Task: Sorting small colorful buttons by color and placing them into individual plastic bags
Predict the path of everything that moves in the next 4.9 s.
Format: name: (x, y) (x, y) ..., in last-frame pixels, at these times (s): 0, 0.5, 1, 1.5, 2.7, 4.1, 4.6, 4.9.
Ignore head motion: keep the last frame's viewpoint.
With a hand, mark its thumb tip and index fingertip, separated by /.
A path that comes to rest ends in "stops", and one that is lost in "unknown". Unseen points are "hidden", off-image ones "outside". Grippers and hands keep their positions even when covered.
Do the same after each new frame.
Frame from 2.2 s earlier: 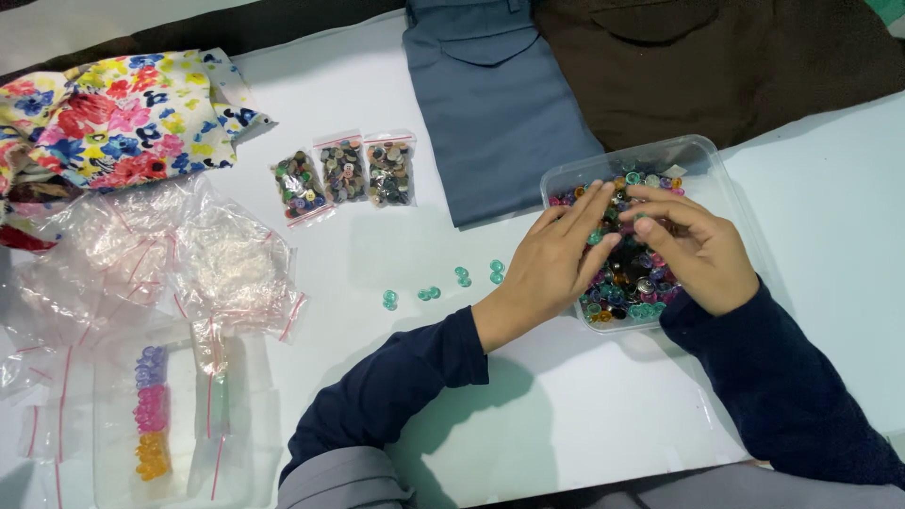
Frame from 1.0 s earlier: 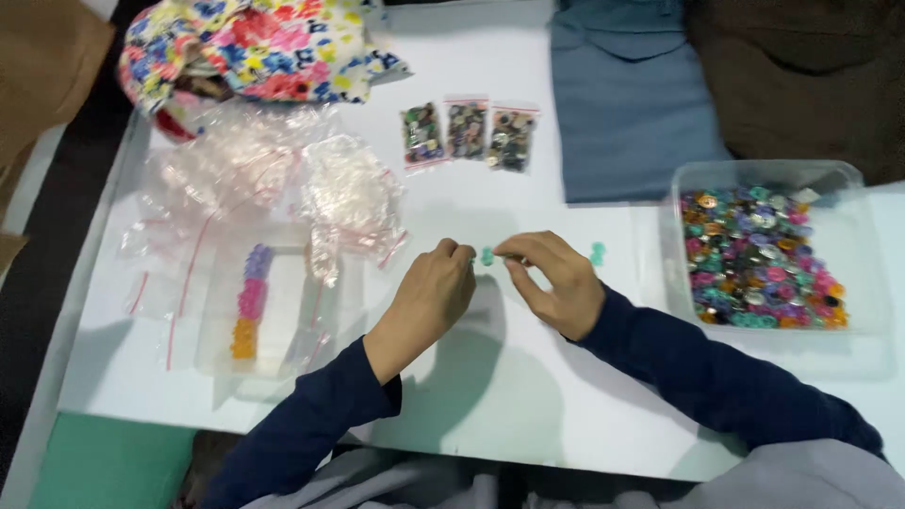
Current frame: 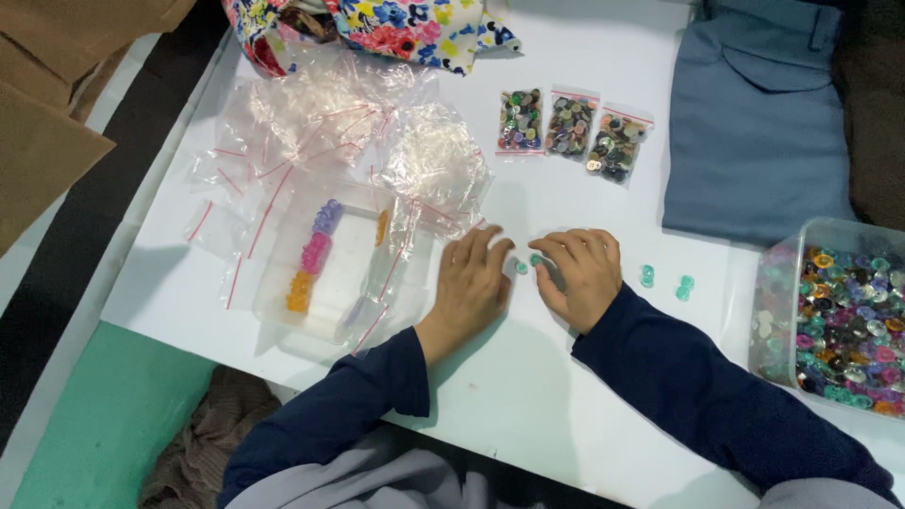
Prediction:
small clear zip bag with red seal: hidden hidden (491, 237) (559, 295) (575, 295) (551, 277) (550, 274) (512, 249)
pair of teal buttons: (536, 260) (536, 260) (536, 260) hidden hidden (598, 247) hidden hidden
left hand: (498, 273)/(510, 246) (478, 261)/(489, 238) (507, 246)/(511, 237) (557, 276)/(545, 266) (573, 284)/(569, 261) (549, 246)/(572, 248) (550, 246)/(574, 245) (489, 213)/(530, 212)
right hand: (536, 264)/(531, 245) (536, 265)/(532, 249) (539, 269)/(540, 245) (566, 281)/(568, 283) (583, 280)/(585, 280) (600, 254)/(611, 239) (611, 255)/(596, 239) (554, 277)/(545, 259)

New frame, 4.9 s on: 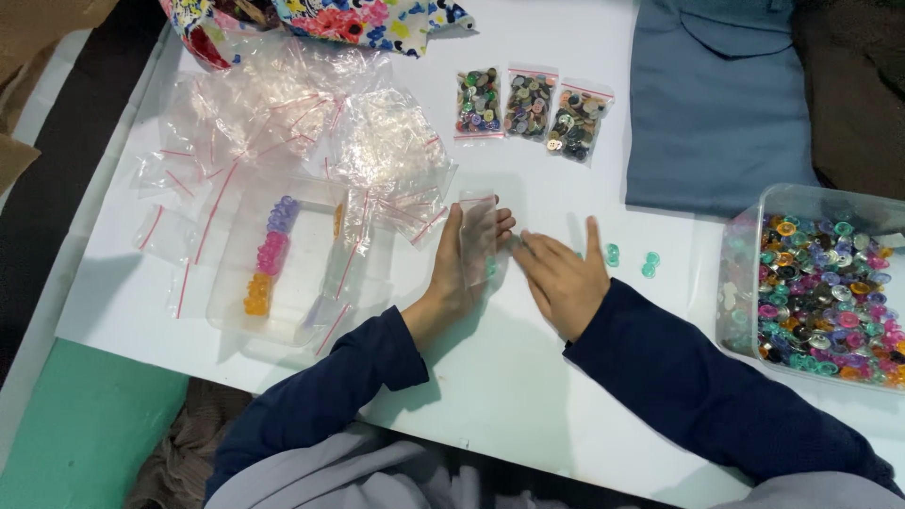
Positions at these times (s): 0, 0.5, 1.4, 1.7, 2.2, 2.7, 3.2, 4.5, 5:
small clear zip bag with red seal: (479, 240) (516, 262) (507, 247) (512, 246) (555, 290) (538, 262) (542, 266) (546, 261) (557, 274)
pair of teal buttons: (612, 254) (612, 254) (612, 254) (612, 254) (598, 268) (615, 253) hidden hidden hidden
left hand: (451, 205)/(496, 201) (512, 228)/(537, 226) (488, 206)/(534, 210) (495, 207)/(540, 218) (577, 266)/(598, 286) (533, 217)/(585, 240) (539, 224)/(586, 247) (542, 219)/(589, 242) (561, 235)/(594, 262)
right hand: (523, 267)/(513, 249) (572, 237)/(580, 218) (556, 283)/(545, 267) (568, 282)/(558, 271) (595, 273)/(602, 266) (617, 261)/(615, 235) (599, 282)/(593, 273) (640, 278)/(637, 243) (611, 270)/(606, 259)

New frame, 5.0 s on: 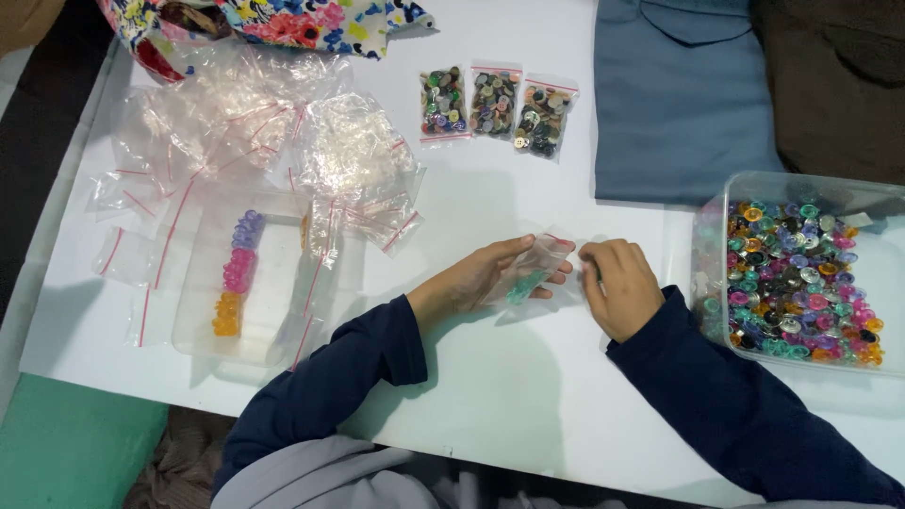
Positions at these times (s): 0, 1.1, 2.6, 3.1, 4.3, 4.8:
small clear zip bag with red seal: (532, 271) (549, 287) (568, 210) (569, 220) (584, 205) (585, 213)
left hand: (532, 233)/(568, 257) (566, 268)/(587, 273) (545, 225)/(548, 224) (559, 238)/(567, 232) (557, 240)/(557, 232) (556, 244)/(556, 241)
right hand: (587, 263)/(582, 253) (613, 208)/(586, 233) (569, 239)/(579, 216) (565, 241)/(568, 232) (577, 240)/(582, 229) (575, 241)/(580, 220)

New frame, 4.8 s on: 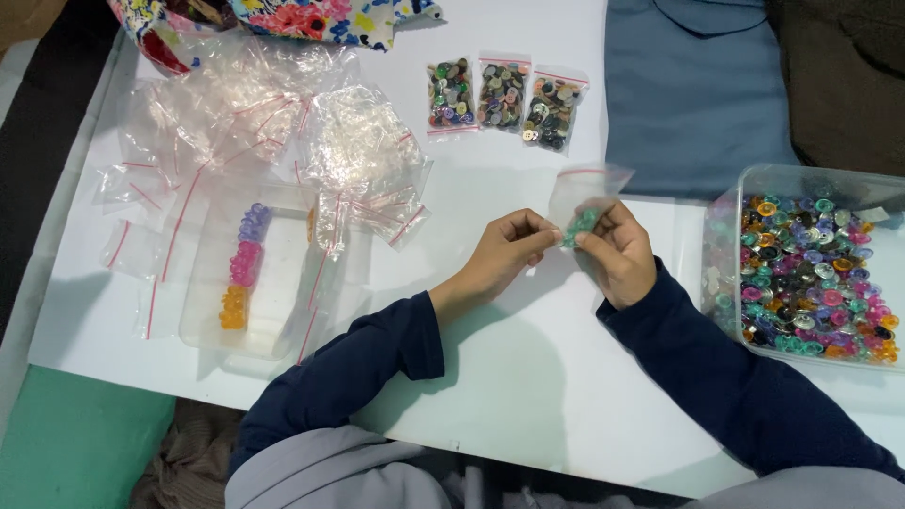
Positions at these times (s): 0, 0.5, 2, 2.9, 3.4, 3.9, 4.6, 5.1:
small clear zip bag with red seal: (587, 206) (587, 210) (582, 199) (563, 214) (569, 208) (566, 210) (556, 215) (563, 232)
left hand: (557, 237)/(557, 234) (568, 250)/(567, 237) (554, 225)/(561, 224) (559, 235)/(560, 217) (567, 246)/(561, 223) (567, 234)/(564, 216) (570, 250)/(568, 229) (572, 251)/(568, 236)

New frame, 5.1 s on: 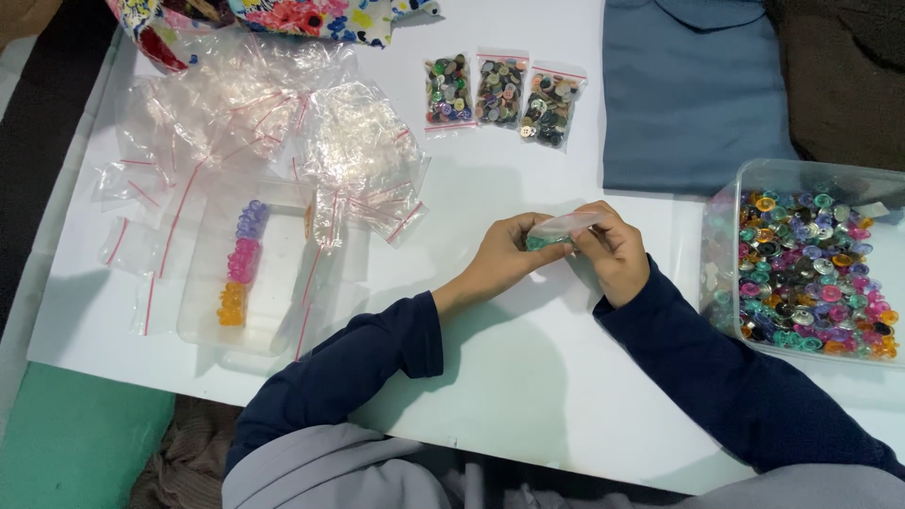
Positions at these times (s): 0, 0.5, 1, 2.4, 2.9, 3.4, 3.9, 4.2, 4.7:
small clear zip bag with red seal: (560, 230) (564, 216) (569, 213) (571, 234) (547, 270) (540, 275) (544, 273) (545, 279) (544, 285)
left hand: (569, 249)/(565, 235) (567, 229)/(562, 228) (567, 224)/(558, 233) (546, 234)/(550, 214) (523, 240)/(527, 241) (518, 236)/(519, 242) (517, 237)/(520, 244) (533, 246)/(535, 241) (544, 248)/(544, 250)
right hand: (577, 227)/(568, 226) (575, 228)/(573, 220) (571, 227)/(573, 213) (586, 219)/(565, 218) (558, 244)/(538, 264) (559, 236)/(529, 242) (570, 233)/(534, 244) (551, 245)/(535, 253) (551, 247)/(536, 259)

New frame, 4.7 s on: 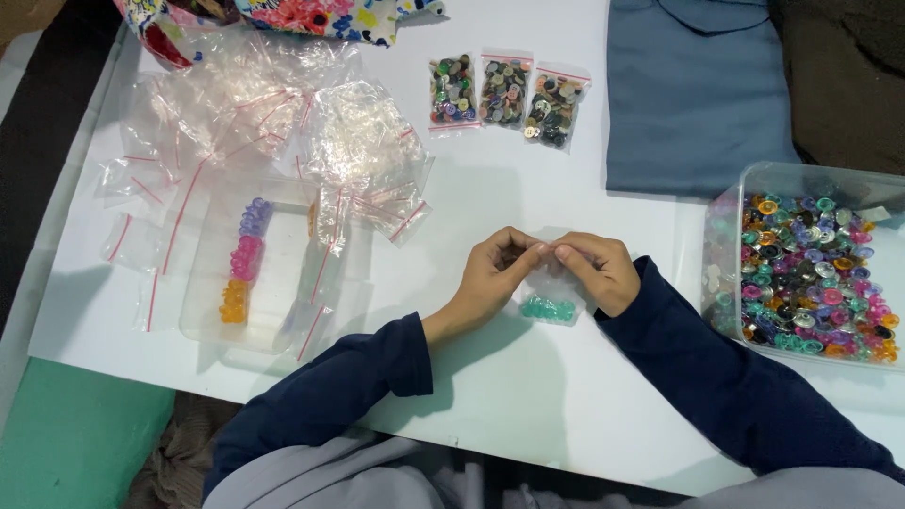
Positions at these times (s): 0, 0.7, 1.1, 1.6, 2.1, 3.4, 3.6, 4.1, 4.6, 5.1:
small clear zip bag with red seal: (549, 284) (551, 278) (557, 273) (540, 248) (513, 295) (222, 200) (232, 197) (249, 201) (242, 201) (241, 201)
left hand: (550, 247)/(549, 249) (541, 237)/(543, 239) (550, 237)/(547, 245) (517, 234)/(522, 236) (469, 313)/(469, 311) (222, 207)/(213, 218) (223, 201)/(214, 210) (232, 202)/(188, 192) (206, 196)/(185, 184) (223, 195)/(199, 197)
right hand: (557, 247)/(541, 259) (557, 244)/(548, 255) (574, 230)/(548, 250) (546, 256)/(548, 248) (518, 289)/(515, 284) (257, 198)/(255, 167) (270, 216)/(280, 209) (311, 225)/(291, 223) (312, 234)/(285, 221) (310, 240)/(286, 223)

